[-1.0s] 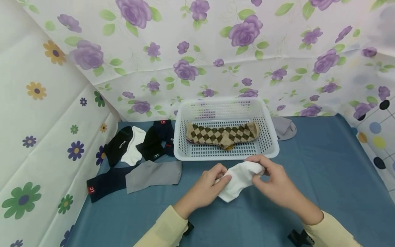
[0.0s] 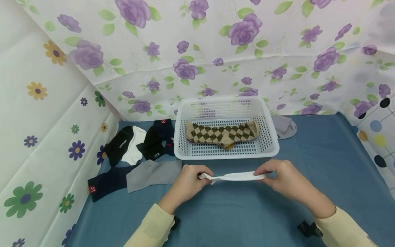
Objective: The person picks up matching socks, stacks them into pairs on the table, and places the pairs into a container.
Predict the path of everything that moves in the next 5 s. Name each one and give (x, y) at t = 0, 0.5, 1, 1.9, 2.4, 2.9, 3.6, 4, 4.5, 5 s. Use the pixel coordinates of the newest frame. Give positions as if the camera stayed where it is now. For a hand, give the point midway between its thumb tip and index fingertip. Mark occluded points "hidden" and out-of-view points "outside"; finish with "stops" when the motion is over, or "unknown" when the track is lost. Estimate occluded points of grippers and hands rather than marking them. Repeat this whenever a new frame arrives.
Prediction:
white ankle sock: (235, 177) (233, 178) (231, 186) (233, 187) stops
white ankle sock: (135, 145) (135, 145) (135, 145) (135, 145) (135, 145) (135, 145) (135, 145) (139, 139) stops
left hand: (211, 177) (207, 175) (206, 185) (214, 187) (213, 188) (211, 188) (160, 154) (134, 136) (138, 140) (137, 141)
right hand: (254, 177) (254, 183) (249, 193) (247, 187) (247, 186) (247, 184) (253, 183) stops

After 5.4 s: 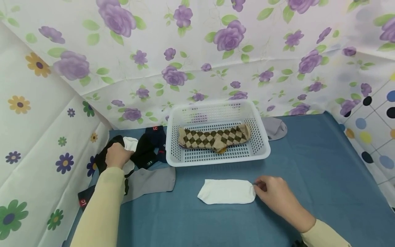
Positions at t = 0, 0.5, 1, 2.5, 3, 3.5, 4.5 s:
white ankle sock: (130, 148) (122, 146) (130, 137) (231, 173) (233, 176) (232, 176) (231, 182)
left hand: (128, 150) (118, 143) (126, 135) (221, 174) (217, 179) (209, 175) (203, 175)
right hand: (251, 184) (251, 179) (251, 176) (232, 169) (243, 163) (251, 160) (257, 176)

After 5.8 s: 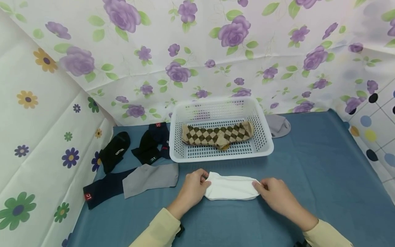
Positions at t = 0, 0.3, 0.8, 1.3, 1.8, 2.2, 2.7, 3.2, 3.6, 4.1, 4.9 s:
white ankle sock: (231, 198) (231, 198) (231, 198) (231, 198) (231, 198) (231, 198) (230, 198) (230, 197) (230, 192) (231, 186) (231, 165)
white ankle sock: (232, 186) (232, 186) (230, 187) (230, 186) (230, 186) (230, 185) (231, 186) (231, 187) (232, 184) (232, 178) (232, 153)
left hand: (207, 177) (207, 177) (214, 179) (210, 184) (210, 184) (209, 179) (208, 177) (208, 179) (209, 179) (210, 174) (200, 148)
right hand: (254, 186) (253, 185) (240, 185) (242, 186) (244, 186) (242, 183) (244, 181) (245, 183) (247, 184) (246, 177) (253, 150)

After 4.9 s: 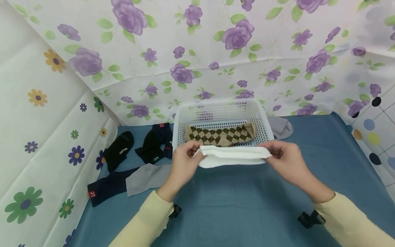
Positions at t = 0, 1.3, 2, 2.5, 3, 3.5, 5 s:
white ankle sock: (234, 161) (222, 138) (223, 139) (221, 141) (220, 141) (221, 141) hidden
white ankle sock: (234, 154) (222, 130) (222, 132) stops
left hand: (203, 148) (199, 127) (200, 130) (202, 131) (205, 139) (204, 139) (206, 163)
right hand: (256, 150) (236, 126) (237, 129) (231, 126) (228, 136) (230, 136) (257, 163)

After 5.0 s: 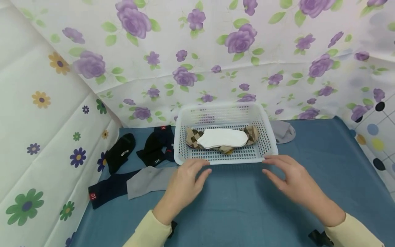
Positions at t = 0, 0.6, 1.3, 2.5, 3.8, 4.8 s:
gray sock: (283, 132) (283, 132) (277, 132) (290, 134) (229, 173) (227, 172)
left hand: (208, 166) (209, 181) (206, 184) unknown
right hand: (259, 166) (269, 164) (267, 130) (297, 128) (238, 160) (223, 175)

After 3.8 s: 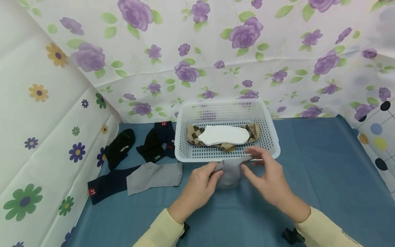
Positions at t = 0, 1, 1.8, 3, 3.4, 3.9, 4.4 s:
gray sock: (231, 171) (228, 170) (233, 166) (234, 193) stops
left hand: (220, 171) (226, 169) (205, 162) (204, 182) (203, 175) (208, 188) (207, 186)
right hand: (240, 159) (225, 174) (253, 162) (256, 185) (256, 178) (251, 188) (252, 189)

